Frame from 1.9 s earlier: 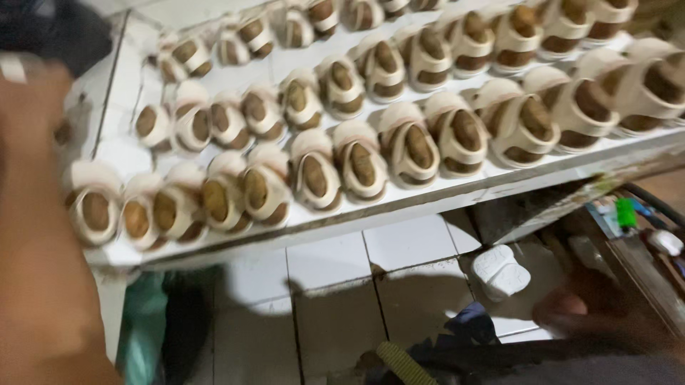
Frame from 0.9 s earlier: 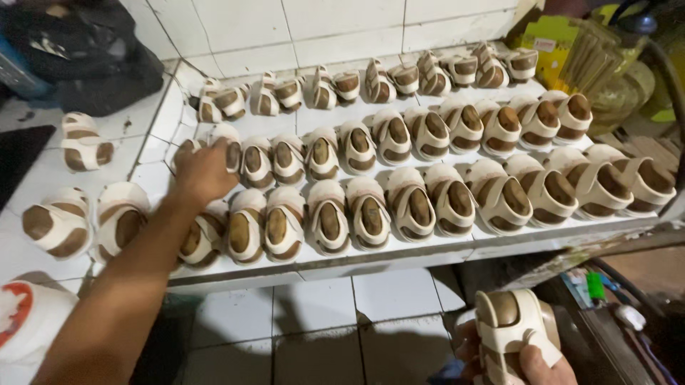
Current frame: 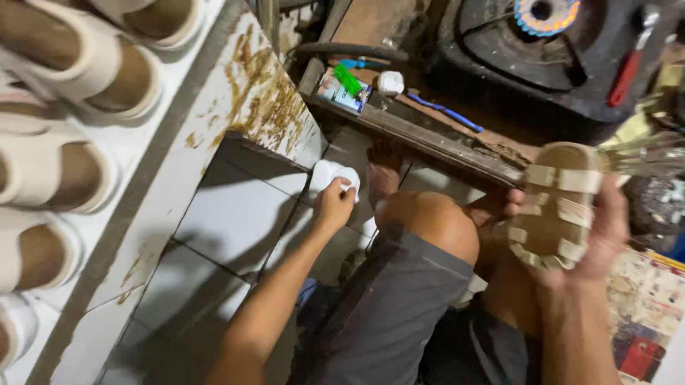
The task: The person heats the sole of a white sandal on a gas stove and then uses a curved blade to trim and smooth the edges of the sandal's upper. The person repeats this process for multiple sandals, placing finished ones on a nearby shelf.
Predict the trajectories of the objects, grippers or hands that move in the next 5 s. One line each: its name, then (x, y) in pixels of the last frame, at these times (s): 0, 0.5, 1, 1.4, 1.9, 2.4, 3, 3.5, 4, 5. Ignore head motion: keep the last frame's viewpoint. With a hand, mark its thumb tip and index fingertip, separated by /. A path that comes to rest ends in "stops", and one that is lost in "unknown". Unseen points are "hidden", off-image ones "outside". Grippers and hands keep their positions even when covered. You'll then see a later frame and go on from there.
cream strappy sandal on a brown shoe last: (554, 206) (604, 266) (590, 226) (593, 224) (573, 206) (580, 207) (584, 209) (593, 210) (586, 213) (595, 23)
white rubber sole: (338, 182) (334, 187) (320, 186) (334, 193) outside outside outside outside outside (483, 33)
left hand: (358, 186)/(348, 177) (348, 190)/(334, 180) (316, 173)/(331, 172) (336, 187)/(341, 179) outside outside outside outside outside (491, 1)/outside
right hand: (615, 184)/(554, 169) (652, 218)/(590, 205) (665, 209)/(594, 189) (664, 201)/(598, 177) (643, 191)/(587, 166) (650, 195)/(595, 169) (660, 194)/(593, 170) (664, 195)/(599, 169) (652, 194)/(592, 172) outside

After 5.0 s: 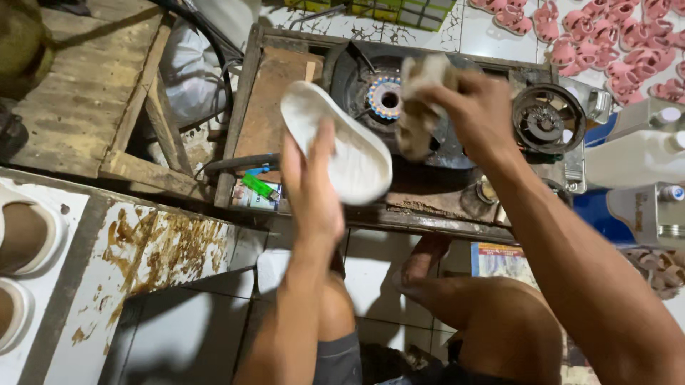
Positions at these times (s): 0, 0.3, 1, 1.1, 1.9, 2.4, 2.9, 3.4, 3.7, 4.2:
cream strappy sandal on a brown shoe last: (424, 107) (380, 41) (365, 52) (363, 54) (476, 184) (486, 366) outside outside outside outside
white rubber sole: (338, 143) (398, 269) (396, 238) (396, 237) (391, 229) (409, 334) (419, 376) (404, 375) outside outside
left hand: (328, 130)/(322, 109) (388, 239)/(405, 232) (374, 206)/(400, 202) (375, 205)/(400, 202) (371, 205)/(386, 191) (369, 309)/(400, 266) (396, 379)/(418, 322) (386, 365)/(406, 321) outside/(408, 345) outside
right hand: (427, 93)/(432, 86) (373, 35)/(379, 20) (348, 23)/(364, 17) (349, 33)/(360, 24) (509, 147)/(468, 146) (513, 368)/(467, 310) outside/(482, 363) outside/(454, 356) outside outside

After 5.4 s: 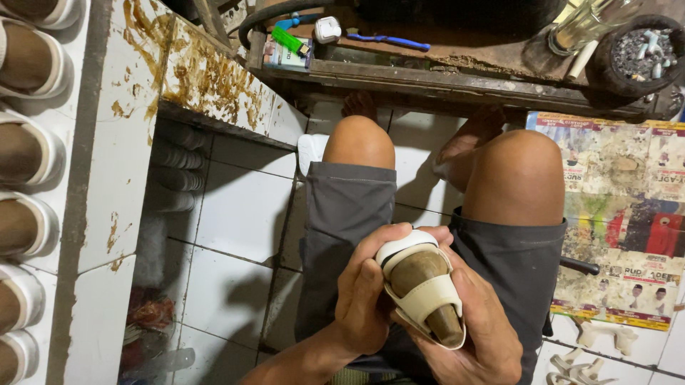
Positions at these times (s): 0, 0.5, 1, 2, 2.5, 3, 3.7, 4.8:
cream strappy sandal on a brown shoe last: (424, 292) (422, 291) (423, 291) (439, 288) (443, 289) (471, 328) outside outside
white rubber sole: (402, 246) (402, 246) (403, 247) (412, 249) (413, 252) (441, 293) (470, 358) (453, 345)
left hand: (366, 267)/(406, 229) (364, 267)/(404, 231) (367, 269)/(407, 234) (376, 264)/(417, 231) (379, 275)/(414, 234) (402, 275)/(438, 252) (456, 371)/(484, 334) (417, 346)/(451, 344)
right hand: (389, 311)/(455, 263) (389, 311)/(450, 261) (389, 312)/(454, 262) (410, 322)/(466, 266) (416, 320)/(469, 258) (466, 343)/(486, 295) outside/(517, 362) outside/(486, 353)

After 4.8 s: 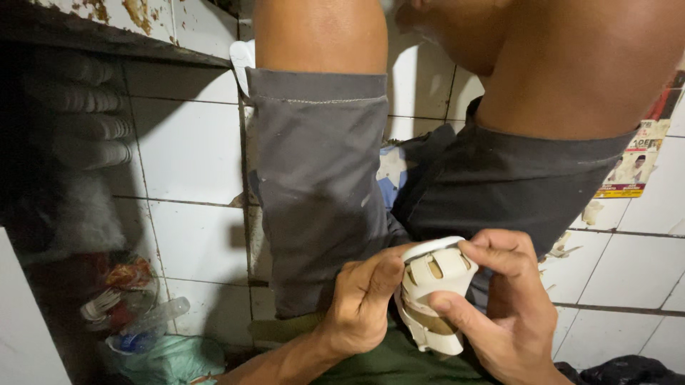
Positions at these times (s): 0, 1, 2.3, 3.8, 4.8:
cream strappy sandal on a brown shoe last: (435, 296) (441, 270) outside (437, 223) (488, 244)
white rubber sole: (430, 249) (454, 214) outside (467, 199) (495, 218)
left hand: (390, 259)/(428, 248) (435, 247)/(445, 193) (557, 17)/outside (447, 230)/(456, 156) (527, 316)/(510, 274)
right hand: (436, 301)/(466, 251) (484, 281)/(424, 221) (537, 40)/outside (484, 213)/(484, 163) (535, 132)/(558, 95)

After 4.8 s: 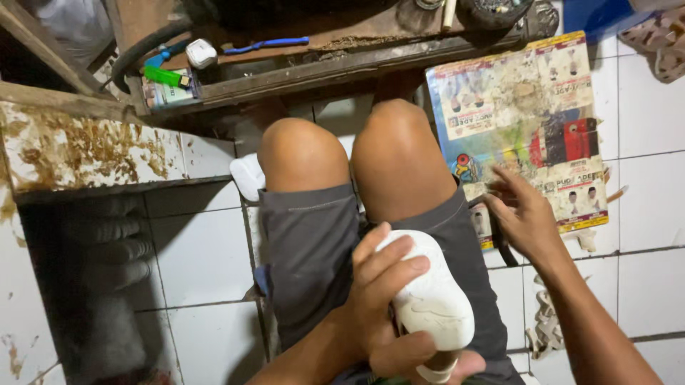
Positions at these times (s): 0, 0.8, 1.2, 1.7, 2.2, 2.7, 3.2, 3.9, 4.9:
cream strappy sandal on a brown shoe last: (430, 310) (390, 259) (386, 255) (383, 253) (383, 251) (389, 249) (407, 280) (402, 284) (393, 268)
white rubber sole: (430, 289) (415, 252) (411, 247) (412, 246) (409, 240) (397, 220) (432, 272) (435, 276) (425, 259)
dark cobbler's hammer with a curved blade end: (496, 219) (515, 226) (509, 241) (522, 279) (519, 295) (542, 272) (523, 227) (523, 224) (537, 286)
left hand: (486, 364)/(429, 335) (377, 243)/(392, 203) (370, 238)/(390, 204) (372, 233)/(389, 199) (348, 212)/(370, 189) (318, 230)/(346, 203) (424, 314)/(411, 263) (410, 276)/(412, 252) (390, 238)/(405, 231)
right hand: (483, 195)/(492, 163) (486, 219)/(454, 215) (450, 260)/(428, 241) (467, 292)/(446, 269) (481, 308)/(446, 286) (512, 269)/(474, 246) (508, 241)/(461, 242) (482, 256)/(454, 246) (481, 306)/(453, 286)

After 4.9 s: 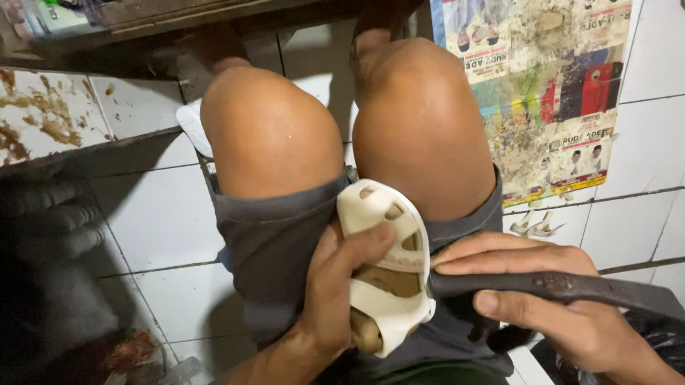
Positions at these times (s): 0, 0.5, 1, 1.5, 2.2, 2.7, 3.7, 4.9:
cream strappy sandal on a brown shoe last: (383, 267) (382, 260) (372, 253) (377, 258) (382, 258) (378, 258) (392, 260) (410, 254)
white rubber sole: (424, 257) (422, 244) (412, 231) (420, 237) (422, 238) (421, 234) (434, 249) (445, 257)
dark cobbler's hammer with a curved blade end: (554, 288) (552, 319) (539, 304) (553, 268) (565, 287) (550, 303) (575, 242) (597, 245)
left hand: (380, 231)/(398, 217) (374, 218)/(402, 218) (383, 230)/(398, 228) (374, 233)/(395, 222) (384, 225)/(404, 222) (381, 225)/(402, 221) (420, 270)/(405, 233) (437, 270)/(413, 235)
right hand: (485, 307)/(451, 278) (475, 311)/(451, 279) (464, 305)/(438, 271) (489, 285)/(450, 257) (476, 273)/(449, 238) (474, 291)/(454, 253) (495, 264)/(451, 240) (496, 252)/(455, 231)

